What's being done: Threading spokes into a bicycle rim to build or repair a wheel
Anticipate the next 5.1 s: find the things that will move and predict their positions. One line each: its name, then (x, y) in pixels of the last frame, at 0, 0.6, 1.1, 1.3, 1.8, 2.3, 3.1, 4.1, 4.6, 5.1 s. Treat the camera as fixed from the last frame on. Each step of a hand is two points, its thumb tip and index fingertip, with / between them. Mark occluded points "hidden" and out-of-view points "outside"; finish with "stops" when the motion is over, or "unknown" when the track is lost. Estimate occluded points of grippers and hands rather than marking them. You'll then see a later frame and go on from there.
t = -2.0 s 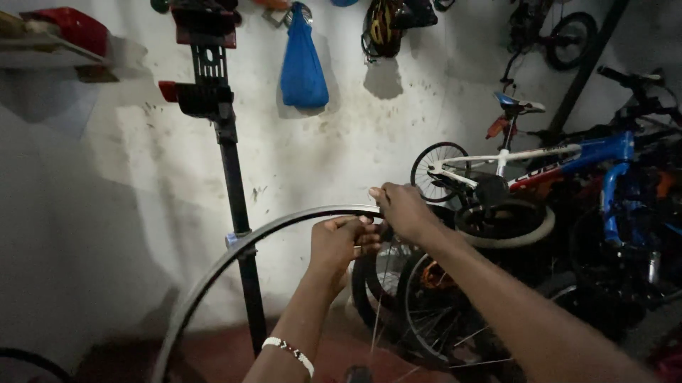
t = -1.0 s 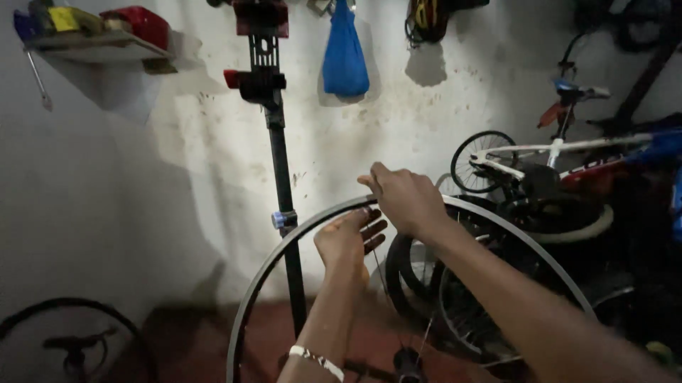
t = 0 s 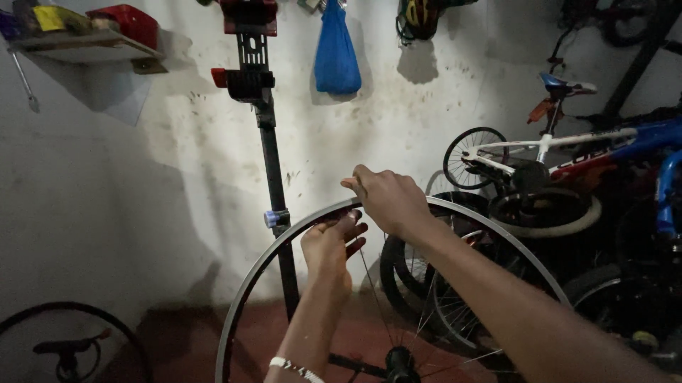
silver-rimmed bicycle wheel: (399, 314) (400, 315) (401, 305) (400, 307) (402, 311) (404, 314) (406, 312) (409, 334) (412, 343) (415, 363)
left hand: (353, 217)/(353, 216) (354, 217)/(352, 219) (352, 216)/(352, 217) (351, 219)/(352, 220) (342, 220)/(344, 227) (351, 215)/(346, 201) (355, 215)/(323, 181) (335, 334)/(351, 297) (352, 361)/(368, 352) (412, 315)/(428, 335)
right hand: (346, 178)/(362, 187) (348, 183)/(362, 188) (348, 181)/(361, 188) (348, 183)/(361, 187) (349, 182)/(364, 190) (361, 178)/(369, 193) (354, 201)/(342, 201) (357, 198)/(355, 199) (369, 186)/(360, 199) (357, 194)/(353, 201)

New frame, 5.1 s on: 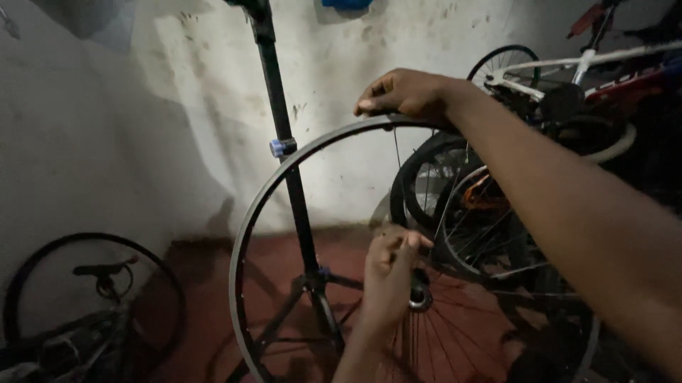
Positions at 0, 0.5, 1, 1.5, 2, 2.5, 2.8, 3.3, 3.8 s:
silver-rimmed bicycle wheel: (416, 277) (417, 282) (419, 278) (420, 268) (419, 272) (420, 274) (418, 276) (417, 264) (415, 255)
thin metal spoke: hidden (414, 224) (417, 211) (418, 212) (418, 211) (417, 214) (413, 217) (415, 221) (409, 218)
left hand: (414, 230)/(430, 250) (414, 235)/(421, 267) (410, 235)/(426, 247) (410, 233)/(424, 244) (410, 240)/(424, 246) (416, 240)/(426, 238) (410, 238)/(417, 260) (410, 236)/(422, 250) (406, 245)/(417, 235)
right hand: (360, 106)/(356, 116) (405, 90)/(401, 97) (440, 141)/(429, 144) (430, 156)/(432, 163) (427, 157)/(433, 161) (422, 162)/(421, 169) (409, 167)/(419, 175) (417, 166)/(394, 167) (407, 176)/(391, 162)

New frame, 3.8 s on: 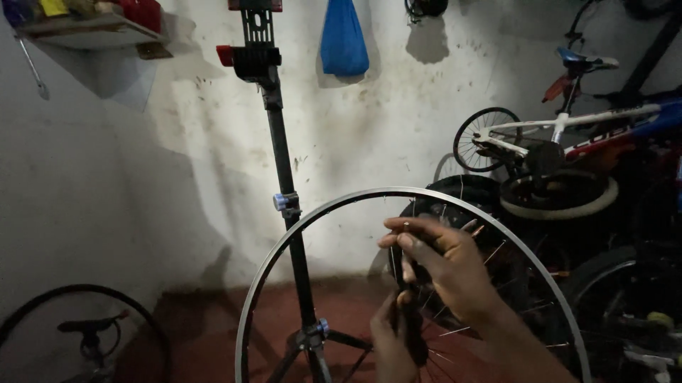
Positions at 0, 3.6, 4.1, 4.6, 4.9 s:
thin metal spoke: (405, 277) (378, 306) hidden hidden hidden
left hand: (404, 304)/(413, 293) (392, 312)/(402, 326) (362, 322)/(368, 315) unknown
right hand: (401, 239)/(385, 225) (400, 236)/(398, 230) (393, 246)/(393, 266) (389, 253)/(387, 259) (395, 254)/(394, 253)

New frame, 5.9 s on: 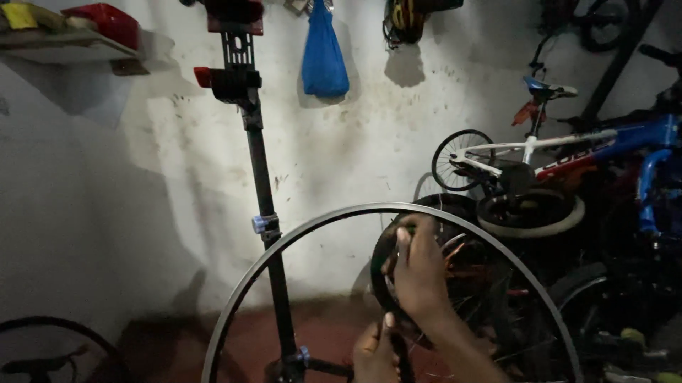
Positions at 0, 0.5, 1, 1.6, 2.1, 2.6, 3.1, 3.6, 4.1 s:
round metal spoke wrench: (406, 233) (397, 246) (386, 246) (386, 244) (400, 240) (399, 243) (383, 243) (385, 229) (385, 226)
left hand: (389, 309)/(388, 340) (390, 310)/(408, 330) (391, 310)/(410, 337) (390, 307)/(410, 337) (390, 311)/(409, 335) (390, 311)/(406, 328) (391, 310)/(409, 332) (391, 319)/(402, 332) (392, 306)/(406, 326)
right hand: (405, 237)/(400, 229) (387, 260)/(386, 234) (388, 241)/(378, 246) (392, 242)/(386, 238) (404, 246)/(410, 231) (390, 246)/(395, 235) (380, 249)/(377, 235) (370, 238)/(387, 215) (372, 230)/(390, 223)

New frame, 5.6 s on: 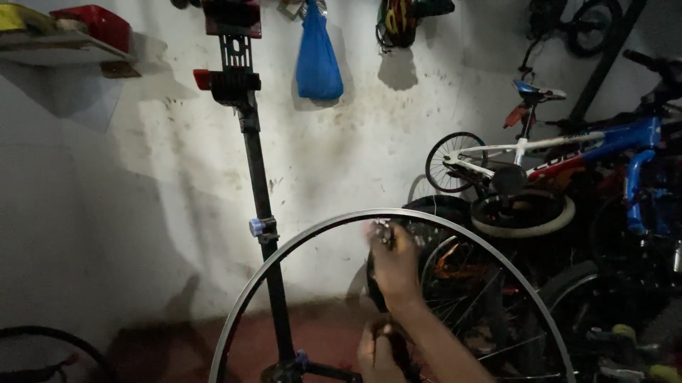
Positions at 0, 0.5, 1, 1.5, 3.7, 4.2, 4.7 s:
left hand: (383, 328)/(380, 322) (388, 336)/(379, 331) (379, 339)/(390, 327) (380, 346)/(382, 327) (361, 378)/(372, 363) (379, 309)/(382, 312) (383, 309)/(391, 310)
right hand: (374, 226)/(374, 241) (386, 225)/(389, 230) (388, 227)/(387, 230) (370, 230)/(389, 224) (392, 222)/(375, 236) (395, 224)/(368, 235) (377, 219)/(384, 247)

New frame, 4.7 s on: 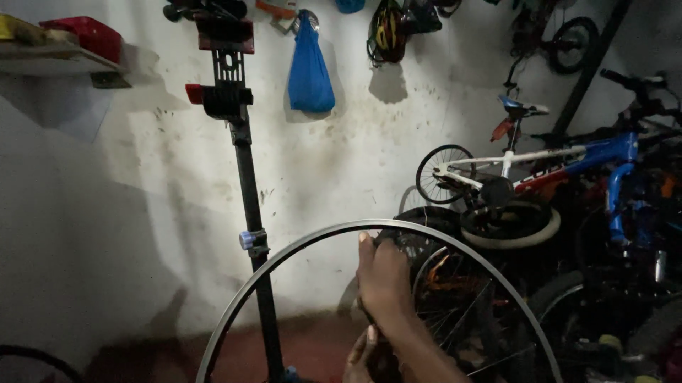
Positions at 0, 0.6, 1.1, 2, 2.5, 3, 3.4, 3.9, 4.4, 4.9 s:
silver-rimmed bicycle wheel: (379, 330) (362, 329) (362, 331) (374, 341) (381, 352) (375, 342) (372, 333) (376, 341) (376, 338) (381, 340)
thin metal spoke: hidden (372, 293) (374, 294) (388, 297) (381, 302) (373, 301) (367, 302) stops
left hand: (372, 327)/(380, 328) (371, 327)/(391, 340) (365, 235)/(373, 237) (368, 237)/(374, 240) (368, 236)/(369, 236) (370, 236)/(359, 239) (355, 234)/(363, 236) (349, 236)/(353, 235) (357, 233)/(355, 234) (357, 235)/(361, 236)
right hand: (364, 235)/(372, 263) (370, 190)/(379, 218) (366, 202)/(384, 225) (387, 212)/(385, 222) (374, 216)/(376, 215) (368, 214)/(371, 217) (359, 210)/(358, 213) (356, 215)/(352, 213) (354, 214)/(343, 212) (356, 215)/(349, 214)

